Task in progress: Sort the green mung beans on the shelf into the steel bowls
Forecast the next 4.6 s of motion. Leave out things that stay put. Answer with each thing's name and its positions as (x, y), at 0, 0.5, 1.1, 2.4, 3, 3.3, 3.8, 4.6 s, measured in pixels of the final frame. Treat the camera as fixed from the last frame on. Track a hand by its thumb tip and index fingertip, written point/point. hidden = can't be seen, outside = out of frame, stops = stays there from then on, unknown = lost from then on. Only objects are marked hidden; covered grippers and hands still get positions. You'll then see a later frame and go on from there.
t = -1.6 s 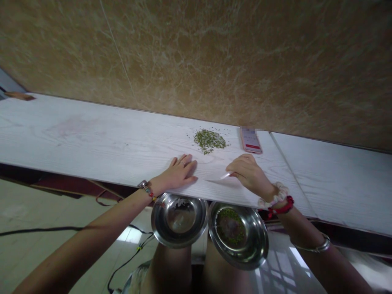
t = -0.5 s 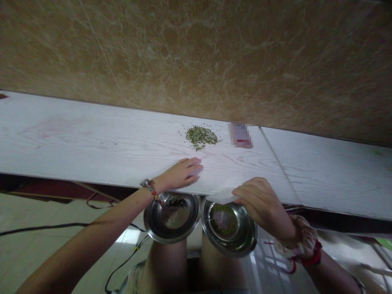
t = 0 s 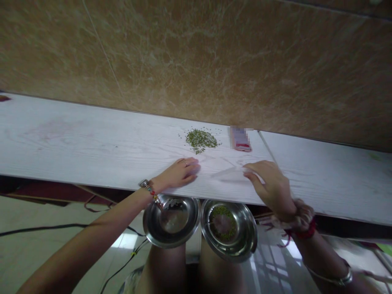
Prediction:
translucent plastic scraper: (232, 174) (213, 149) (215, 152) (218, 148) (216, 147) (216, 148) (213, 148) (211, 151)
left hand: (195, 176)/(198, 170) (172, 152)/(172, 148) (172, 152)/(172, 149) (181, 163)/(186, 151) (180, 161)/(183, 153) (181, 164)/(185, 157) (182, 162)/(184, 154) (178, 159)/(183, 154)
right hand: (246, 171)/(240, 171) (220, 145)/(217, 147) (221, 148)/(218, 149) (223, 146)/(222, 147) (220, 145)/(219, 146) (220, 146)/(219, 146) (219, 147)/(217, 148) (217, 150)/(215, 150)

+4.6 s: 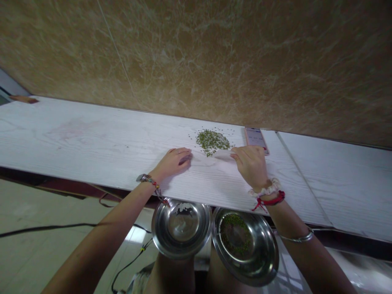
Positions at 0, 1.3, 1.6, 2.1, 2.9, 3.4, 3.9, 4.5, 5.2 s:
translucent plastic scraper: (224, 154) (219, 156) (219, 154) (217, 154) (216, 160) (218, 167) (236, 159) (222, 162) (217, 162)
left hand: (188, 162)/(193, 156) (185, 172)/(190, 160) (186, 172)/(190, 160) unknown
right hand: (231, 154)/(229, 153) (225, 153)/(223, 154) (226, 154)/(223, 154) (224, 152)/(221, 153) (220, 158)/(219, 158) (225, 164)/(221, 165) (243, 158)/(242, 159) (230, 164)/(228, 162) (220, 161)/(220, 165)

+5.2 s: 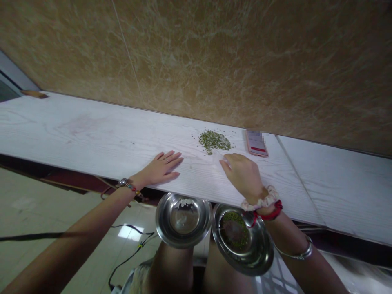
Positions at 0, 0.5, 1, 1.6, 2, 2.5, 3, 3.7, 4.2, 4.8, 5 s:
translucent plastic scraper: (219, 160) (208, 159) (218, 163) (203, 170) (183, 186) (219, 152) (228, 150) (228, 153) (227, 154) (229, 156) (231, 158)
left hand: (178, 174)/(183, 160) (182, 174)/(185, 162) (182, 174)/(186, 162) (177, 183)/(183, 168) (176, 183)/(183, 168) (179, 176)/(184, 166) (195, 154)/(196, 148) stops
right hand: (222, 159)/(222, 164) (215, 157)/(212, 156) (226, 162)/(224, 160) (210, 171)/(211, 176) (188, 185)/(191, 191) (226, 152)/(224, 153) (237, 148)/(233, 148) (233, 151)/(230, 152) (235, 153)/(232, 153) (237, 154)/(234, 154) (240, 154)/(237, 156)

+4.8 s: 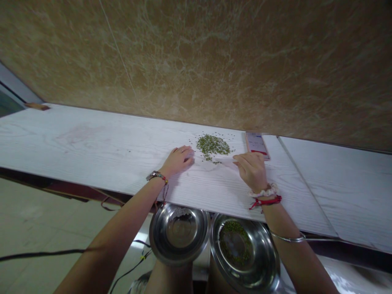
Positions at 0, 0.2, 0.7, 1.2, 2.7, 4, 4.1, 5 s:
translucent plastic scraper: (227, 162) (229, 165) (229, 165) (231, 165) (231, 162) (225, 163) (221, 162) (226, 184)
right hand: (234, 159)/(232, 160) (238, 160)/(234, 161) (238, 161)/(235, 162) (239, 162)/(236, 161) (239, 160)/(236, 160) (233, 162)/(230, 161) (230, 163)/(226, 163) (236, 180)/(231, 182)

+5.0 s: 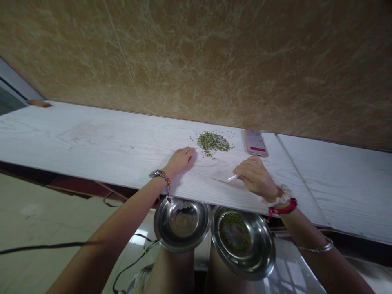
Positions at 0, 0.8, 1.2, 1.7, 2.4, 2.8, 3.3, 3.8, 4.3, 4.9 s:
translucent plastic scraper: (226, 178) (246, 182) (238, 211) (247, 181) (222, 156) (218, 156) (223, 163) (223, 164) (225, 166) (229, 165)
left hand: (191, 156)/(195, 152) (213, 179)/(219, 174) (214, 179)/(219, 173) (206, 164)/(212, 161) (191, 157)/(193, 153) stops
right hand: (236, 174)/(231, 176) (257, 183)/(253, 185) (253, 217)/(247, 217) (264, 180)/(259, 179) (228, 153)/(225, 152) (224, 154)/(221, 154) (230, 160)/(226, 162) (230, 161)/(226, 162) (232, 163)/(229, 164) (240, 162)/(236, 163)

